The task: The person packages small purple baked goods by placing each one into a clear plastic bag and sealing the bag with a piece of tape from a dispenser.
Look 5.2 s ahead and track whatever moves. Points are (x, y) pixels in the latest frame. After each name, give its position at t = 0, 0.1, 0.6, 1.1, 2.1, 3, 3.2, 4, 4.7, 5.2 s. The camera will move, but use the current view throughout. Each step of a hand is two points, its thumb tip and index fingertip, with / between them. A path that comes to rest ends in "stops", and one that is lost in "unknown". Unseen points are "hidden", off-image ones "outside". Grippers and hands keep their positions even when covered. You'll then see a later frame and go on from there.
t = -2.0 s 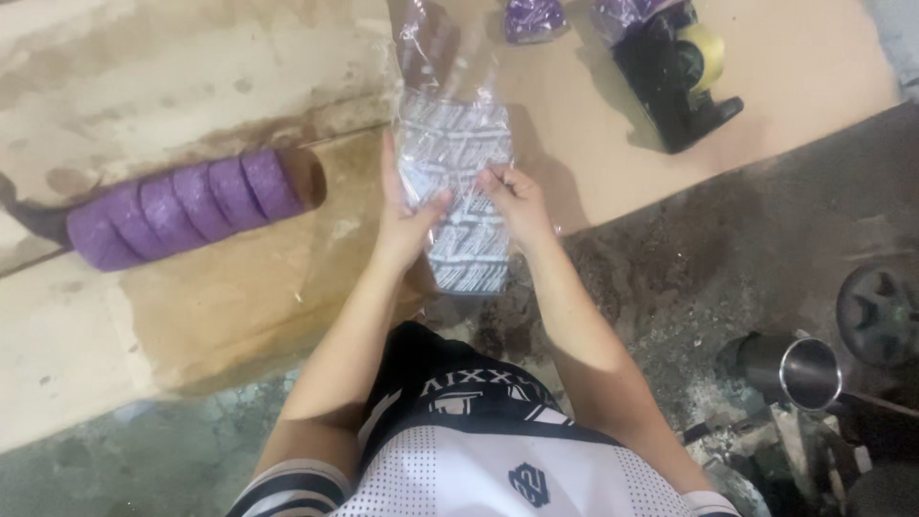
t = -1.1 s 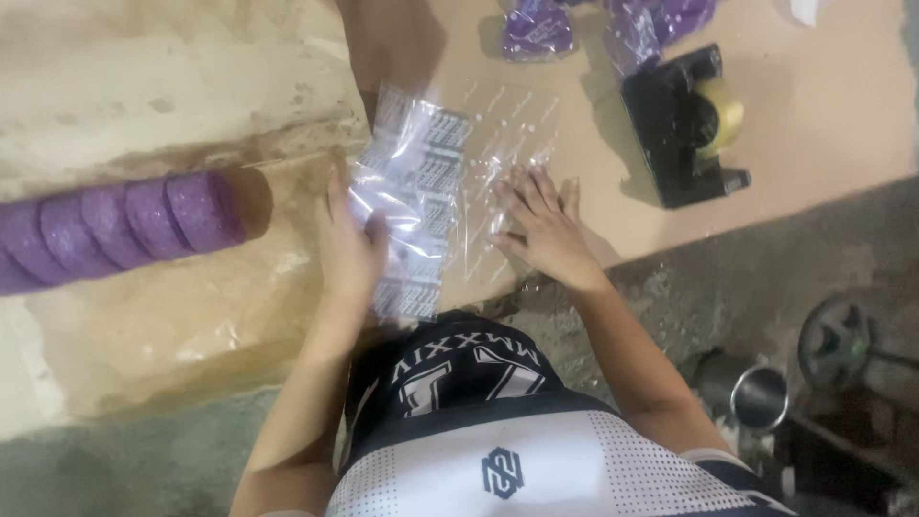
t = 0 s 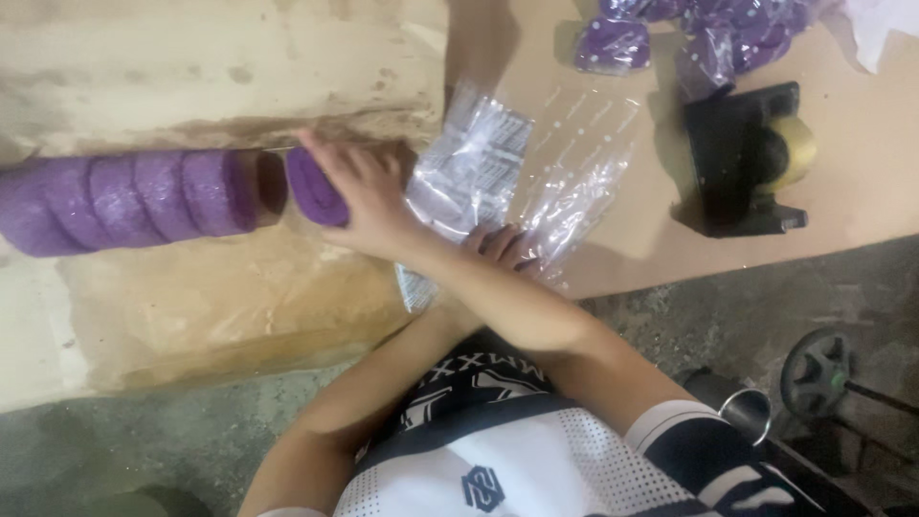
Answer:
stack of printed clear plastic wrappers: (459, 180) (459, 180) (459, 180) (449, 217) (436, 192) (383, 221) (349, 218) (369, 199) (356, 204) (361, 194)
purple cake roll slice: (316, 185) (402, 183) (544, 189) (554, 177) stops
purple cake roll slice: (221, 191) (221, 191) (221, 191) (221, 191) (221, 191) (221, 191) (221, 191) (239, 152) (492, 148) (492, 148)
clear printed plastic wrapper: (577, 184) (571, 172) (551, 176) (561, 158) stops
clear printed plastic wrapper: hidden hidden hidden hidden hidden (475, 173) (463, 183) (482, 162) (494, 152) (494, 152)
left hand: (523, 291)/(539, 256) (515, 295)/(530, 257) (515, 296)/(529, 272) (420, 188)/(395, 149) (402, 191)/(388, 182) (322, 206)/(323, 207) (289, 207)/(284, 212) (452, 255)/(455, 215) (330, 221)/(280, 187) (319, 193)/(309, 212)
right hand: (311, 239)/(307, 138) (378, 227)/(407, 137) (513, 215)/(561, 142) (455, 131)/(464, 69) (450, 88)/(468, 61) (468, 100)/(493, 42) (429, 168)/(446, 103) (245, 205)/(203, 113) (405, 191)/(405, 154) (374, 179)/(384, 146)

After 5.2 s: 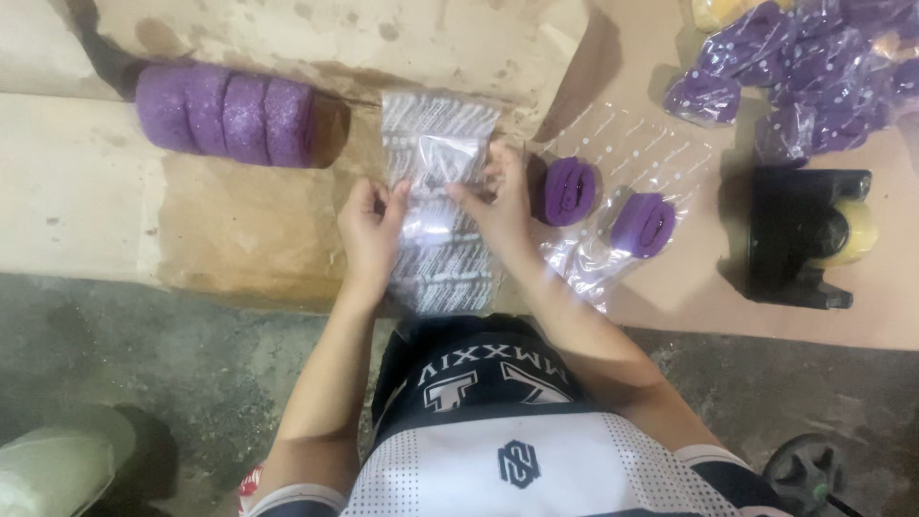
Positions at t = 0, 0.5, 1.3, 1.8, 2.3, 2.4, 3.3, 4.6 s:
stack of printed clear plastic wrappers: (439, 201) (435, 207) (450, 209) (438, 193) (421, 170) stops
purple cake roll slice: (290, 124) (290, 124) (290, 124) (290, 124) (290, 124) (290, 124) (340, 108) (665, 263)
clear printed plastic wrapper: hidden hidden hidden (698, 264) (642, 240) (651, 226) (726, 315) (655, 242)
left hand: (403, 189)/(387, 203) (406, 187)/(366, 146) (410, 176)/(398, 149) (394, 162)/(383, 125) (565, 334)/(612, 299) (569, 313)/(617, 292) (599, 306)/(631, 292) (645, 262)/(639, 256)
right hand: (454, 190)/(472, 163) (460, 177)/(482, 162) (487, 192)/(490, 185) (739, 255)/(724, 262) (653, 221)/(665, 205) (666, 208)/(673, 187) (341, 174)/(340, 70) (661, 274)/(658, 273)

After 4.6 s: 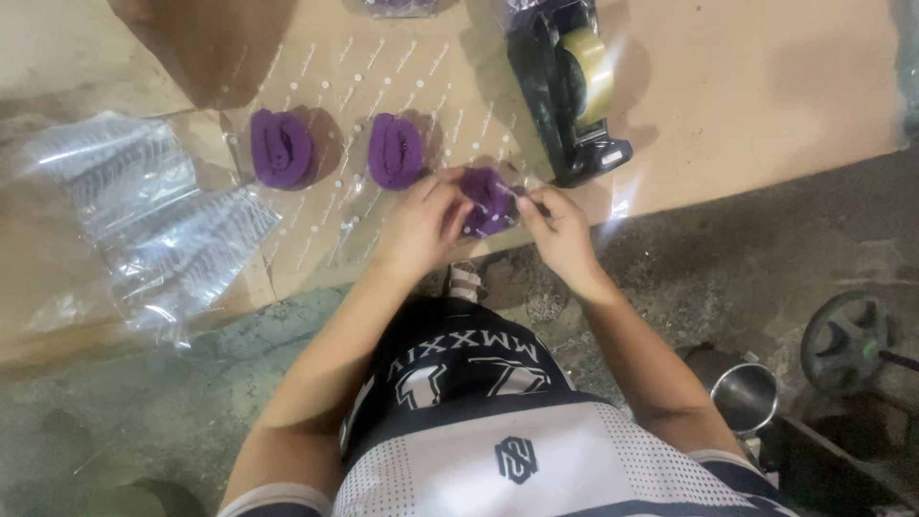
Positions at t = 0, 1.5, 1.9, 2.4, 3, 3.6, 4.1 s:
purple cake roll slice: (485, 201) (498, 208) (511, 209) (494, 207) (484, 212) (477, 206) (484, 225)
clear printed plastic wrapper: (485, 180) (496, 205) (503, 207) (491, 204) (489, 208) (481, 205) (484, 225)
left hand: (468, 208)/(458, 204) (488, 233)/(487, 196) (486, 244)/(478, 219) (479, 241)/(476, 222) (475, 242)/(470, 220) (478, 236)/(459, 171) (487, 233)/(456, 170)
right hand: (519, 209)/(522, 208) (512, 237)/(500, 211) (600, 128)/(596, 129) (618, 171)/(621, 176) (525, 229)/(536, 190) (513, 175)/(521, 175) (524, 217)/(525, 204)

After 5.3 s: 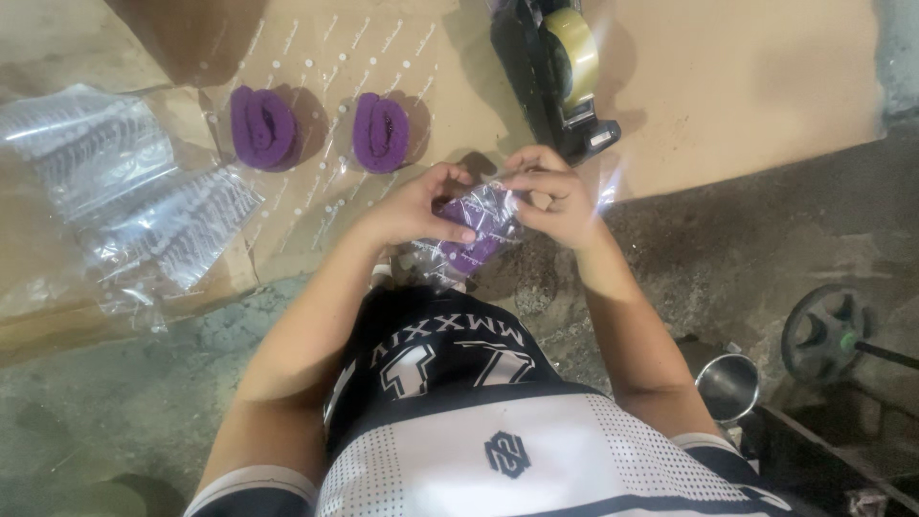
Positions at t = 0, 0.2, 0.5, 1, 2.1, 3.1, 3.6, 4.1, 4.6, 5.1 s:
purple cake roll slice: (472, 230) (473, 233) (468, 232) (466, 231) (480, 197) (477, 199) (483, 194) (482, 192) (487, 190) (463, 186)
clear printed plastic wrapper: (470, 230) (470, 233) (465, 233) (464, 233) (480, 194) (477, 196) (486, 193) (485, 191) (486, 185) (470, 183)
left hand: (470, 237)/(471, 177) (466, 243)/(470, 179) (471, 241)/(474, 177) (471, 248)/(467, 175) (467, 211)/(455, 203) (460, 198)/(469, 191) (471, 224)/(485, 210) (465, 221)/(480, 210) (461, 221)/(480, 185) (462, 216)/(447, 151)
right hand: (511, 205)/(502, 185) (500, 206)/(498, 192) (490, 195)/(482, 166) (480, 191)/(477, 176) (497, 217)/(503, 188) (501, 218)/(490, 199) (603, 123)/(590, 127) (552, 208)/(546, 196) (480, 207)/(500, 155) (472, 208)/(483, 135)

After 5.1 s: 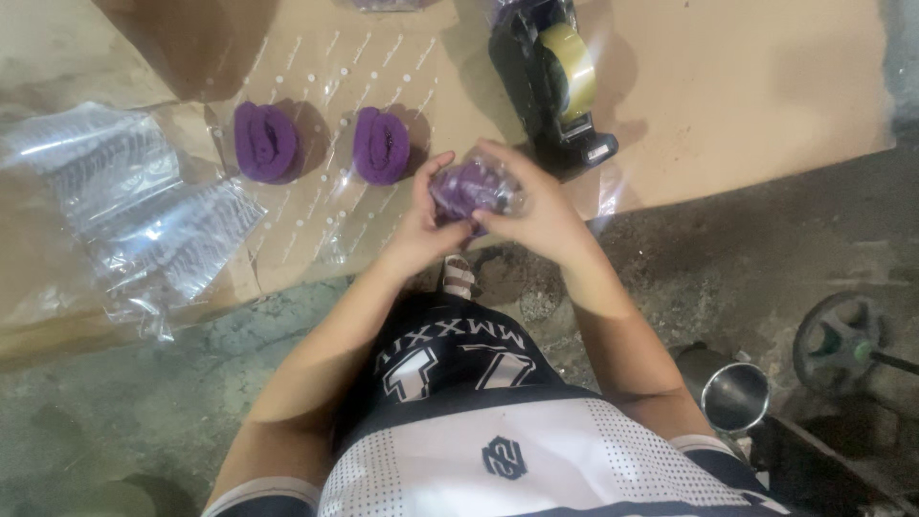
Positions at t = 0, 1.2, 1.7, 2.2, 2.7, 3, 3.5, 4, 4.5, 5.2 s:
purple cake roll slice: (381, 145) (381, 145) (381, 145) (381, 145) (381, 145) (381, 145) (381, 145) (381, 145) (378, 193) (394, 188)
purple cake roll slice: (468, 191) (474, 192) (469, 200) (481, 188) (471, 183) (467, 188) (535, 162) outside stops
clear printed plastic wrapper: (378, 148) (378, 148) (378, 148) (378, 148) (378, 148) (378, 148) (378, 148) (389, 162) (386, 171) (402, 162)
clear printed plastic wrapper: (475, 188) (474, 190) (469, 199) (484, 186) (473, 182) (467, 185) (531, 162) outside stops
left hand: (467, 220)/(452, 157) (465, 203)/(466, 181) (462, 211)/(476, 202) (467, 219)/(475, 211) (457, 217)/(464, 208) (453, 219)/(455, 210) (440, 233)/(435, 175) (391, 268)/(395, 246) (381, 230)/(373, 222) (391, 229)/(379, 209)
right hand: (477, 213)/(486, 140) (484, 196)/(503, 164) (487, 223)/(482, 209) (595, 110)/(585, 112) (530, 207)/(526, 198) (469, 202)/(474, 160) (554, 160)/(569, 126) (489, 203)/(489, 144) (424, 245)/(431, 183) (445, 197)/(446, 165)

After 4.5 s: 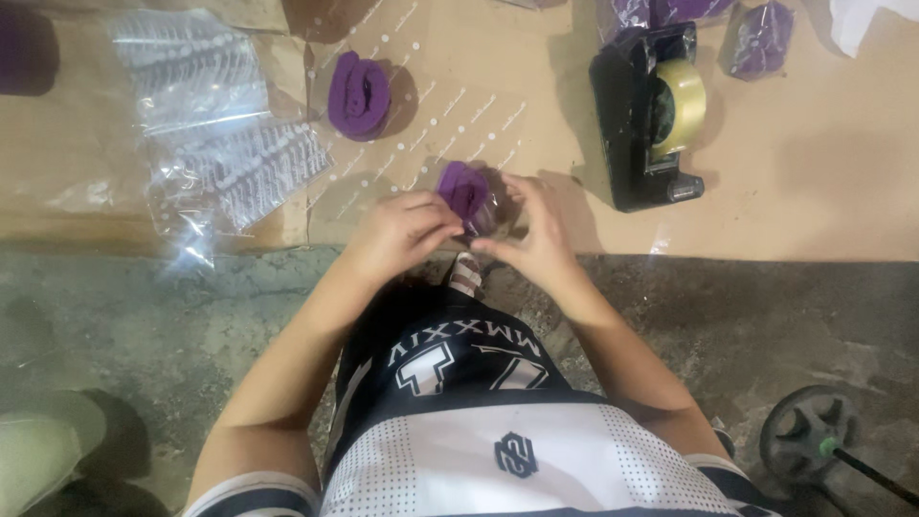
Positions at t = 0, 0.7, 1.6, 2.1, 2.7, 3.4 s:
purple cake roll slice: (465, 194) (473, 190) (476, 189) (488, 194) (476, 188) (469, 202)
clear printed plastic wrapper: (467, 172) (477, 165) (464, 184) (479, 190) (470, 184) (467, 197)
left hand: (456, 230)/(451, 221) (460, 230)/(458, 209) (446, 234)/(462, 197) (458, 224)/(456, 215) (457, 222)/(463, 188) (454, 243)/(470, 202)
right hand: (481, 251)/(506, 194) (505, 209)/(515, 178) (482, 210)/(469, 199) (718, 160)/(727, 156) (667, 219)/(673, 222) (477, 227)/(491, 181)

